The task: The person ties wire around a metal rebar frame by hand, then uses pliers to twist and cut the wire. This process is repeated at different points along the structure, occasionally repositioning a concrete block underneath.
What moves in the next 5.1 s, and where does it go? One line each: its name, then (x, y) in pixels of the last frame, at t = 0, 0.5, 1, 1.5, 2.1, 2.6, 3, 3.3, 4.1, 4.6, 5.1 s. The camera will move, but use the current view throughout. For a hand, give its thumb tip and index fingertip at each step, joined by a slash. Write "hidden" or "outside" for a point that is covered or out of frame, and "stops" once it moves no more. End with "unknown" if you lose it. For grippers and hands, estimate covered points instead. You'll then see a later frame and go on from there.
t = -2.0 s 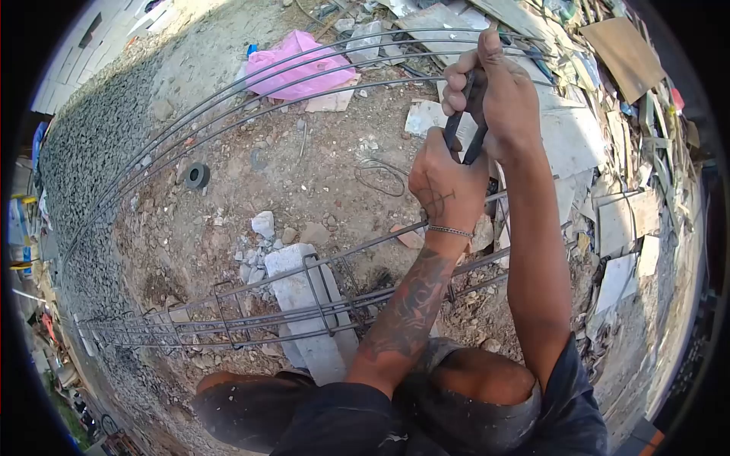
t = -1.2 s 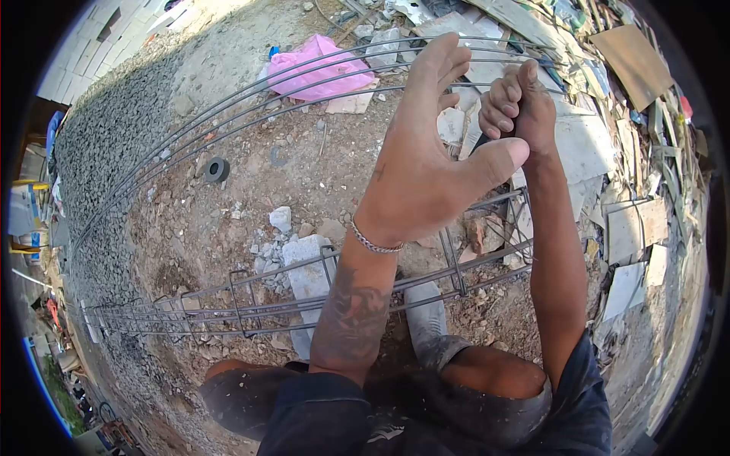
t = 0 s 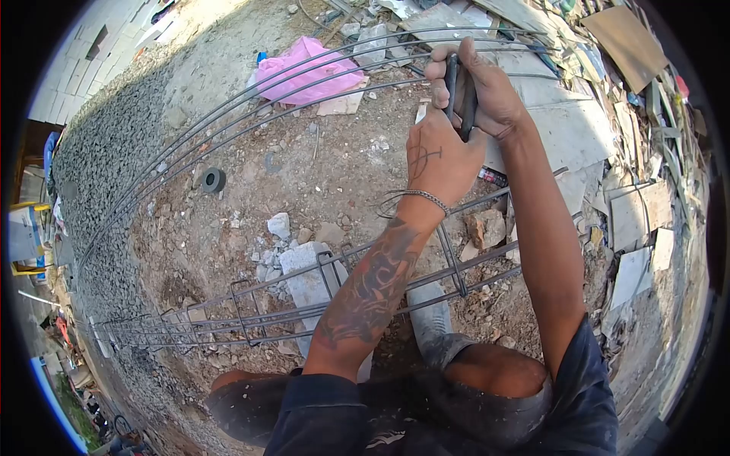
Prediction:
long-handled pliers: (459, 120) (460, 121) (484, 117) (454, 196) (509, 205) (492, 277) stops
thin tie wire: (394, 205) hidden hidden hidden (245, 271) (275, 280) (367, 385) (266, 297) (400, 307) (381, 253) (382, 264)
long rebar cage with stirrups: (325, 291) (325, 291) (325, 291) (325, 291) (325, 291) (325, 291) (325, 291) (325, 291) (325, 291) (260, 311) (269, 304)
left hand: (479, 132)/(456, 136) (486, 131)/(463, 132) (510, 184)/(476, 142) (403, 295)/(397, 292) (203, 254)/(225, 259) (256, 307)/(273, 310) (296, 321)/(295, 317) (220, 325)/(205, 283) (382, 341)/(378, 319) (317, 266)/(309, 237) (313, 256)/(307, 237)
right hand: (470, 37)/(433, 58) (473, 22)/(432, 49) (506, 8)/(486, 33) (443, 99)/(434, 110) (498, 157)/(507, 169) (220, 274)/(236, 262) (359, 280)/(358, 252) (227, 185)/(246, 187) (371, 215)/(347, 220) (361, 273)/(382, 270) (363, 272)/(383, 268)

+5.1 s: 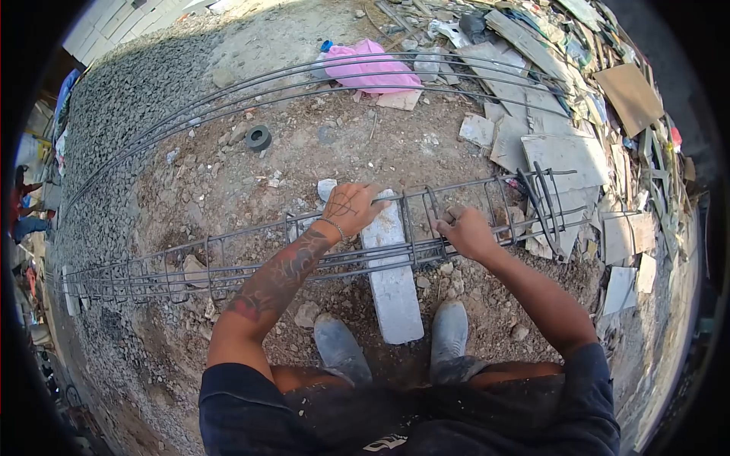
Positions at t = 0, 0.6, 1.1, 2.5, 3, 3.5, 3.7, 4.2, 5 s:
thin tie wire: (443, 226) (387, 272) hidden (478, 235) (447, 224) (433, 217) (435, 213) (435, 216) (429, 215)
long rebar cage with stirrups: (325, 249) (312, 253) (293, 268) (335, 263) (334, 262) (337, 261) (335, 259) (327, 262) (326, 264)
left hand: (386, 204)/(378, 189) (373, 213)/(354, 204) (371, 225)/(351, 218) (430, 203)/(428, 205) (438, 197)/(427, 196) (437, 186)/(427, 186) (441, 192)/(431, 189) (433, 223)/(422, 216) (423, 218)/(409, 216)
right hand: (434, 223)/(448, 224) (393, 291)/(391, 277) (371, 298)/(377, 289) (476, 236)/(474, 244) (447, 227)/(454, 231) (434, 229)/(448, 237) (434, 227)/(444, 233) (432, 227)/(439, 230) (430, 219)/(444, 229)

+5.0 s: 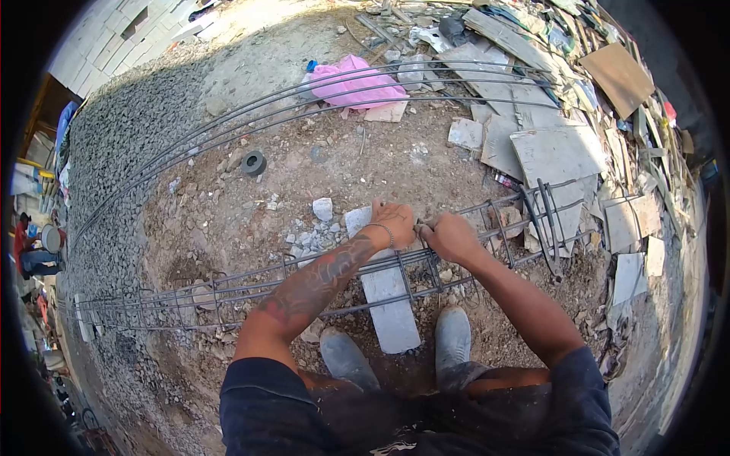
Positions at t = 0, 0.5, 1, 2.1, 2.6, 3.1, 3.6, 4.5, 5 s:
long-handled pliers: (542, 231) (542, 231) (542, 231) (542, 231) (542, 231) (542, 231) (542, 231) (541, 229) (569, 216)
thin tie wire: (419, 226) (424, 229) (424, 227) (420, 224) (424, 220) (410, 193) (413, 204) (410, 218) (420, 220)
left hand: (413, 228)/(400, 228) (418, 231)/(412, 233) (409, 216)/(407, 210) (418, 216)/(415, 215) (416, 220)/(417, 213) (411, 213)/(412, 211) (411, 197)/(404, 207) (408, 215)/(409, 216) (419, 232)/(416, 218)
right hand: (419, 229)/(435, 238) (422, 231)/(434, 237) (419, 228)/(433, 237) (422, 231)/(436, 238) (434, 219)/(425, 223) (407, 194)/(418, 202) (421, 225)/(420, 212) (522, 204)/(539, 191) (580, 194)/(576, 194)

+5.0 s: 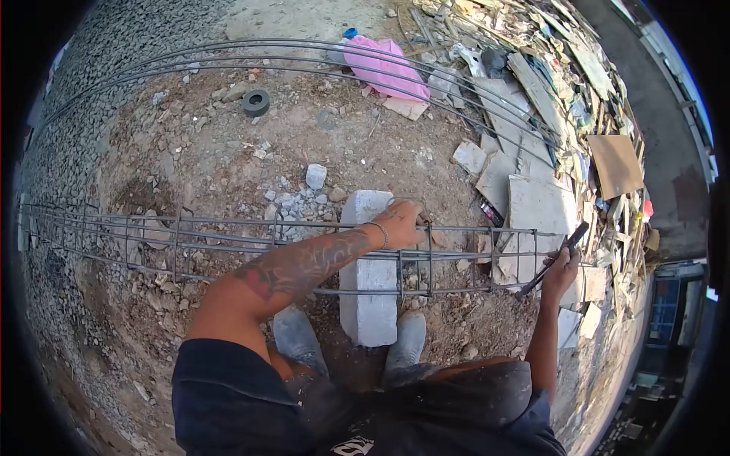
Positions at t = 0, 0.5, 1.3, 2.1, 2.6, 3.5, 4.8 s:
long-handled pliers: (553, 262) (506, 195) (475, 175) (469, 166) (472, 166) (497, 148) (473, 161)
thin tie wire: (425, 221) (421, 221) (436, 195) (429, 194) (431, 192) (481, 164) (481, 164)
left hand: (422, 233)/(419, 218) (420, 228)/(427, 221) (477, 183)/(470, 176) (468, 181)/(464, 179) (468, 184)/(462, 183) (488, 197)/(476, 204) (456, 244)/(446, 211)
right hand: (564, 248)/(559, 247) (544, 170)/(535, 173) (514, 171)/(498, 173) (500, 136)/(497, 140) (505, 141)/(500, 143) (521, 119)/(497, 137) (459, 112)/(456, 129)

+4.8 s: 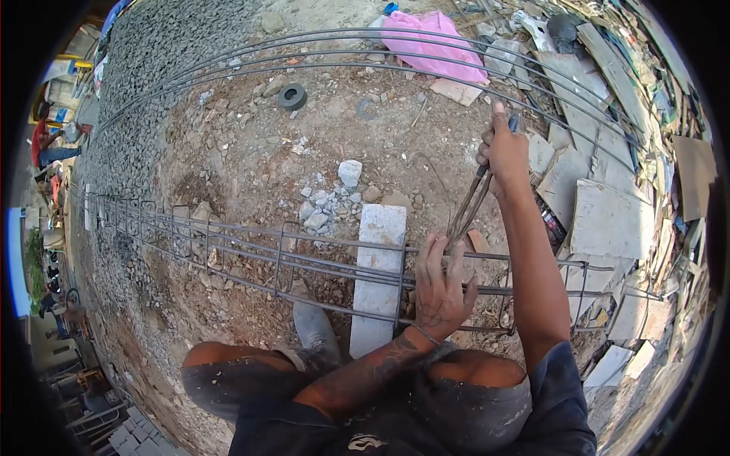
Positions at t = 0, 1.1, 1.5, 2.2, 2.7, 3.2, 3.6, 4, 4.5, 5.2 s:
long-handled pliers: (477, 192) (476, 193) (479, 188) (489, 188) (494, 185) (495, 189) (486, 177) (477, 166) (460, 172) (489, 171)
thin tie wire: (439, 194) (439, 194) (439, 194) (439, 194) (464, 191) (482, 195) (497, 187) hidden hidden (453, 226)
left hand: (472, 277)/(457, 242) (447, 267)/(423, 246) (446, 268)/(427, 251) (450, 264)/(432, 231) (497, 224)/(489, 197) (510, 216)/(512, 202) (508, 204)/(486, 206) (482, 185)/(471, 191) (468, 197)/(459, 201) (508, 192)/(503, 198)
right hand: (494, 105)/(491, 129) (503, 115)/(495, 134) (513, 110)/(495, 124) (531, 118)/(506, 125) (534, 125)/(512, 120) (545, 115)/(528, 137) (522, 99)/(512, 128) (464, 98)/(477, 113) (450, 128)/(449, 144) (523, 82)/(513, 114)

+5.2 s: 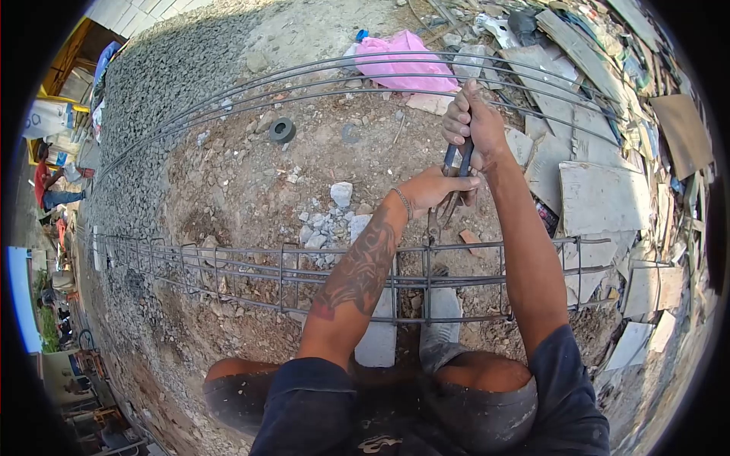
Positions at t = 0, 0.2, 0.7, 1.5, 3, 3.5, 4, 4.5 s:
long-handled pliers: (457, 165) (455, 168) (439, 162) (456, 167) (442, 163) (436, 170) (431, 169) (430, 164)
thin tie wire: (433, 222) (432, 227) (432, 227) (431, 228) (431, 230) (462, 213) (432, 237) (432, 237)
left hand: (480, 182)/(478, 189) (478, 181)/(466, 191) (451, 173)/(436, 174) (475, 183)/(471, 194) (471, 186)/(464, 195) (459, 180)/(459, 195) (442, 154)/(462, 165) (424, 149)/(448, 137)
right hand: (472, 77)/(468, 108) (468, 79)/(467, 109) (426, 85)/(432, 108) (468, 89)/(464, 120) (442, 97)/(425, 127) (428, 95)/(411, 131) (430, 87)/(411, 100) (482, 73)/(459, 75)

